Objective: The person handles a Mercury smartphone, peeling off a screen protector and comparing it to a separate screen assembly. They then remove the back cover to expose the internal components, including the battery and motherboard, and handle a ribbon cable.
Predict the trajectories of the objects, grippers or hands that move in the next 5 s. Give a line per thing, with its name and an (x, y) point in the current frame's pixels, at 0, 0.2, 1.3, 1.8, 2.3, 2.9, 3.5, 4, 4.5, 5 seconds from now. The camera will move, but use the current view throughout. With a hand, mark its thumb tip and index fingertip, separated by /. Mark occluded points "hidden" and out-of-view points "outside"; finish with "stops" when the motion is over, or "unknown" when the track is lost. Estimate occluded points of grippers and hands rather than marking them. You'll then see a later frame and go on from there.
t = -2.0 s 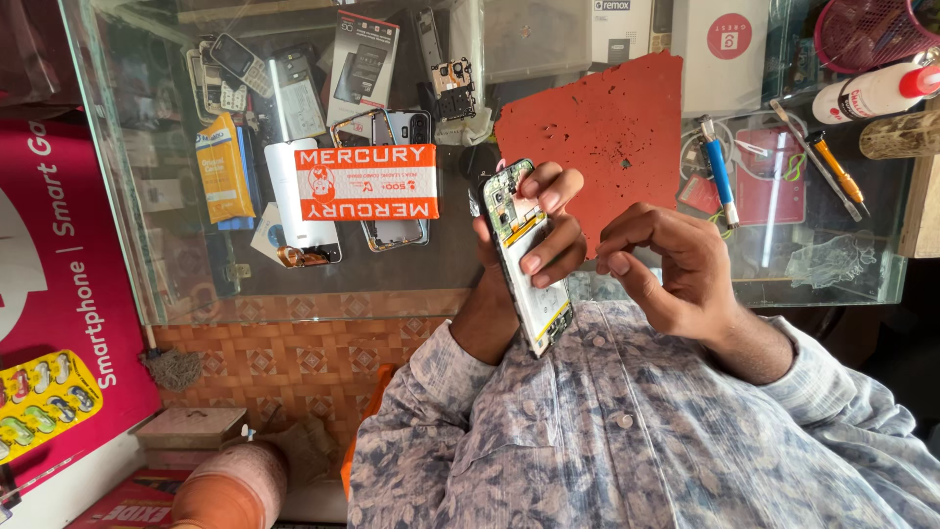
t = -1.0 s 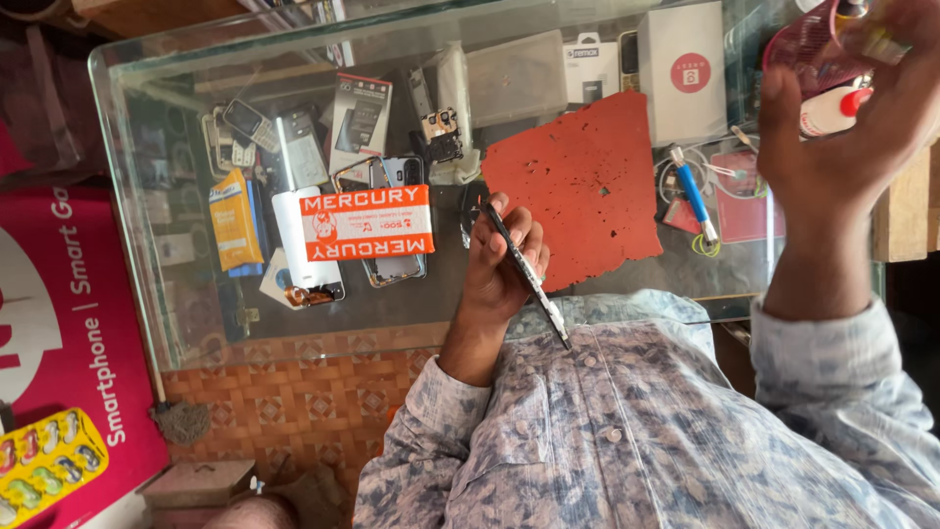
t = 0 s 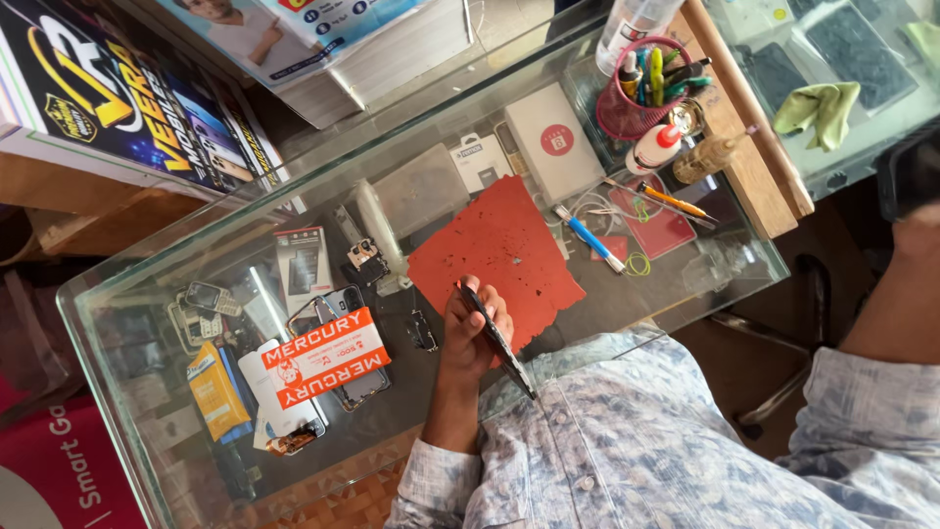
smartphone with black and orange Mercury screen film: (498, 341) (496, 327) (489, 344) (509, 347) (526, 349) (537, 349) stops
dark tablet-like device: (912, 173) (932, 175) hidden hidden hidden hidden hidden hidden hidden hidden
left hand: (478, 318)/(474, 293) (475, 307)/(474, 283) (467, 335)/(462, 311) (482, 328)/(482, 309) (510, 320)/(505, 304) (526, 318)/(512, 301) (532, 318)/(516, 303) stops
right hand: outside outside (913, 193)/(909, 172) unknown

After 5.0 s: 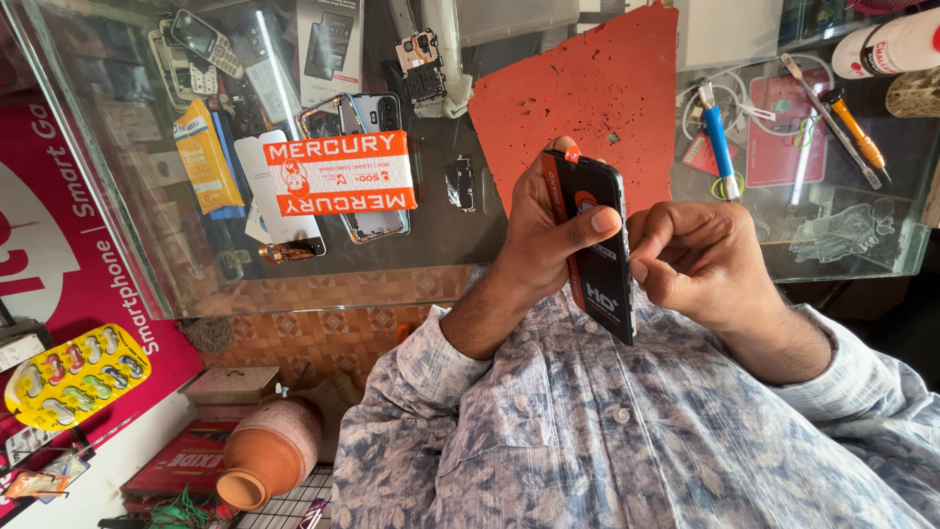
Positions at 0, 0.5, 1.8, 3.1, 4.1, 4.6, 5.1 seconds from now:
smartphone with black and orange Mercury screen film: (592, 245) (550, 247) (596, 242) (623, 191) (606, 207) (605, 217) (594, 200)
left hand: (610, 214)/(586, 173) (545, 280)/(539, 206) (603, 214)/(568, 177) (601, 238)/(596, 107) (602, 248)/(531, 83) (614, 263)/(531, 81) (593, 227)/(532, 92)
right hand: (639, 267)/(647, 271) (594, 311)/(619, 306) (639, 266)/(650, 269) (659, 232)/(639, 189) (615, 331)/(632, 241) (628, 333)/(635, 247) (629, 310)/(642, 284)

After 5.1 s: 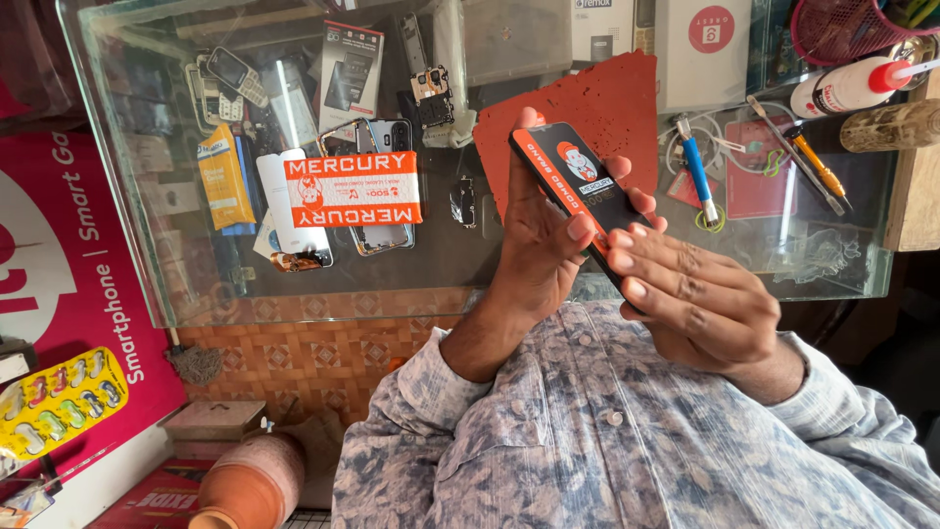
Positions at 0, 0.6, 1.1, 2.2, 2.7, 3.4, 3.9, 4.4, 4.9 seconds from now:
smartphone with black and orange Mercury screen film: (585, 203) (553, 211) (589, 216) (586, 212) (654, 258) (687, 338) (687, 323) (623, 256) (601, 217)
left hand: (584, 223)/(532, 118) (518, 235)/(484, 112) (542, 210)/(556, 135) (592, 284)/(525, 123) (654, 333)/(621, 158) (671, 377)/(728, 267) (645, 388)/(705, 201) (564, 283)/(628, 149) (542, 220)/(566, 130)
right hand: (616, 301)/(627, 271) (676, 344)/(709, 273) (615, 321)/(617, 274) (656, 406)/(619, 277) (720, 436)/(633, 218) (754, 252)/(746, 41) (801, 114)/outside (741, 413)/(761, 262) (630, 324)/(647, 267)

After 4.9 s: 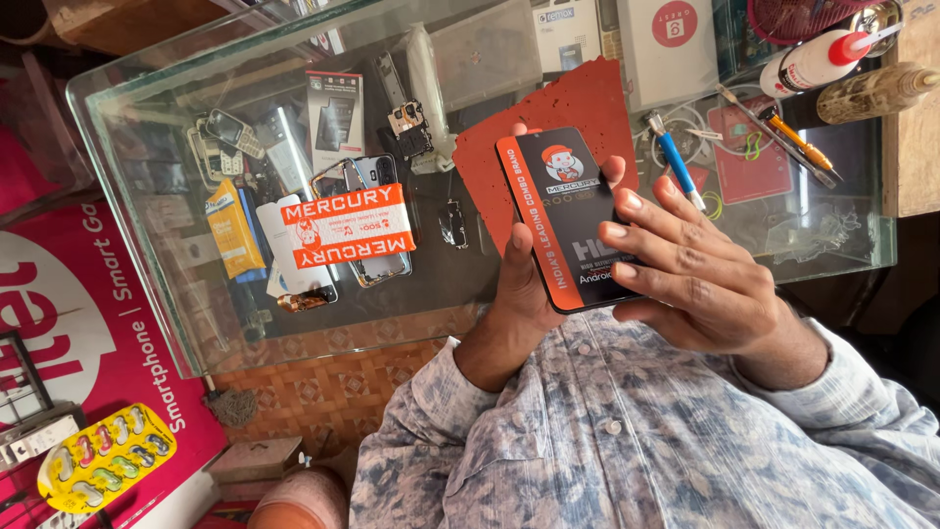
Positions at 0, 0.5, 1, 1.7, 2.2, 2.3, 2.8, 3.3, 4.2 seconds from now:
smartphone with black and orange Mercury screen film: (570, 219) (575, 211) (559, 210) (561, 208) (537, 207) (540, 206) (563, 198) (588, 195) (608, 194)
left hand: (513, 229)/(532, 139) (517, 220)/(535, 141) (532, 225)/(506, 134) (530, 226)/(519, 125) (533, 201)/(529, 171) (533, 204)/(529, 170) (558, 202)/(572, 179) (600, 188)/(605, 171) (624, 157)/(613, 163)
right hand: (611, 319)/(616, 262) (609, 290)/(608, 260) (611, 271)/(602, 255) (604, 291)/(589, 274) (632, 284)/(646, 237) (620, 290)/(633, 247) (648, 264)/(662, 254) (665, 245)/(683, 241) (666, 240)/(684, 239)

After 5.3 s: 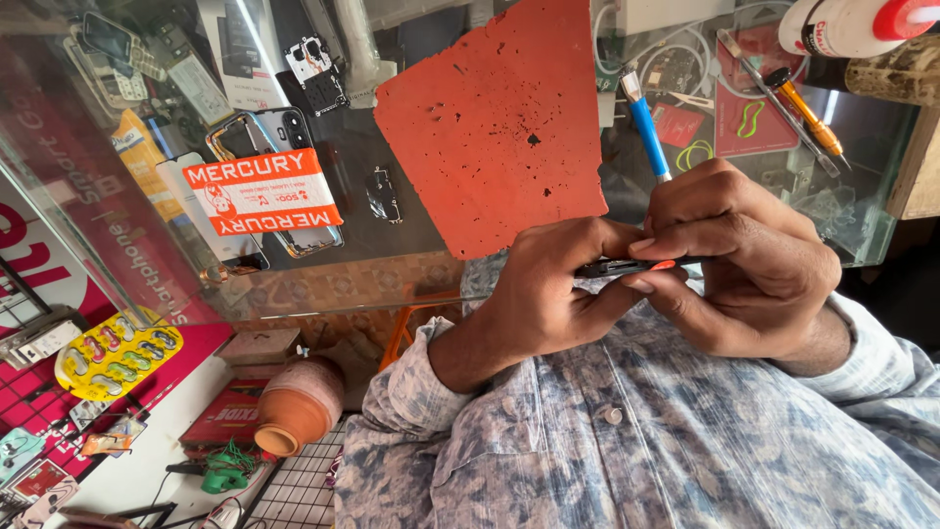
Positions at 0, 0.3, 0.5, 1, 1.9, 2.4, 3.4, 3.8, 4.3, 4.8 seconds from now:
smartphone with black and orange Mercury screen film: (639, 267) (646, 268) (641, 265) (602, 273) (595, 282) (573, 278) (575, 219) (571, 224) (564, 228) (561, 238)
orange and white Mercury packet: (263, 191) (263, 191) (263, 191) (263, 191) (263, 191) (263, 191) (264, 215) (289, 195) (289, 198) (292, 202)
left hand: (650, 281)/(635, 250) (648, 292)/(640, 252) (643, 286)/(636, 250) (623, 288)/(607, 266) (609, 286)/(595, 270) (579, 275)/(578, 246) (322, 227)/(226, 241) (264, 237)/(195, 240) (262, 247)/(229, 236) (287, 246)/(201, 235)
right hand: (634, 282)/(651, 240) (636, 282)/(650, 246) (628, 280)/(639, 241) (634, 268)/(641, 255) (613, 272)/(650, 316) (606, 312)/(641, 193) (588, 266)/(581, 243) (587, 267)/(578, 245) (580, 273)/(572, 248) (567, 284)/(559, 252)

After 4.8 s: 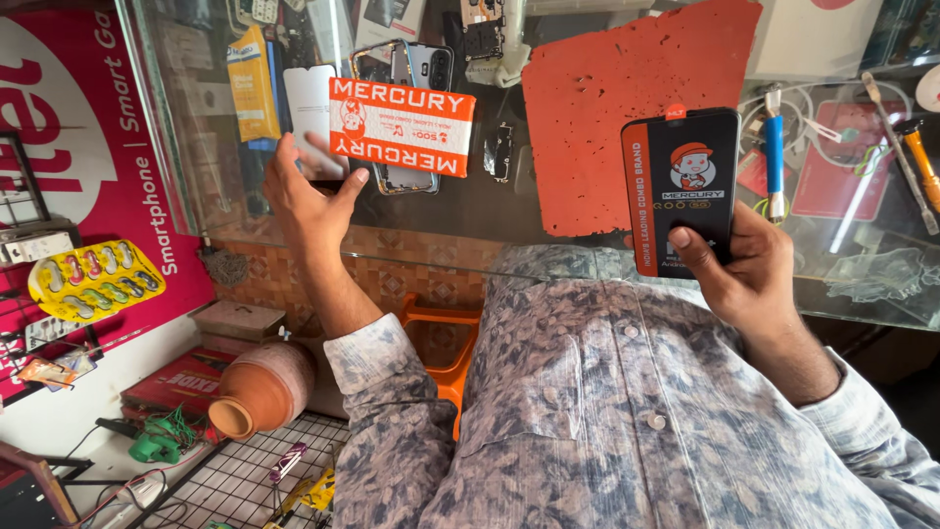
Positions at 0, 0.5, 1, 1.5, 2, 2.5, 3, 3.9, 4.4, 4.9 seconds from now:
smartphone with black and orange Mercury screen film: (680, 193) (680, 190) (672, 187) (676, 188) (746, 156) (759, 156) (765, 154) (781, 150) (773, 153) (763, 155)
silver-backed screen assembly with ribbon cable: (314, 123) (316, 130) (290, 137) (264, 157) (436, 201) (568, 226) (599, 168) (586, 119) (571, 138) (580, 160)
left hand: (363, 177)/(289, 138) (350, 169)/(290, 156) (323, 166)/(264, 167) (301, 163)/(252, 172) (385, 244)/(484, 239) (524, 274)/(597, 219) (606, 212)/(546, 138) (599, 224)/(547, 109) (574, 169)/(552, 129) (554, 162)/(560, 179)
right hand: (677, 234)/(671, 209) (680, 230)/(675, 208) (674, 228)/(669, 207) (682, 228)/(678, 208) (727, 196)/(727, 177) (741, 195)/(742, 173) (747, 195)/(747, 175) (761, 185)/(759, 168) (751, 189)/(750, 165) (747, 194)/(746, 174)

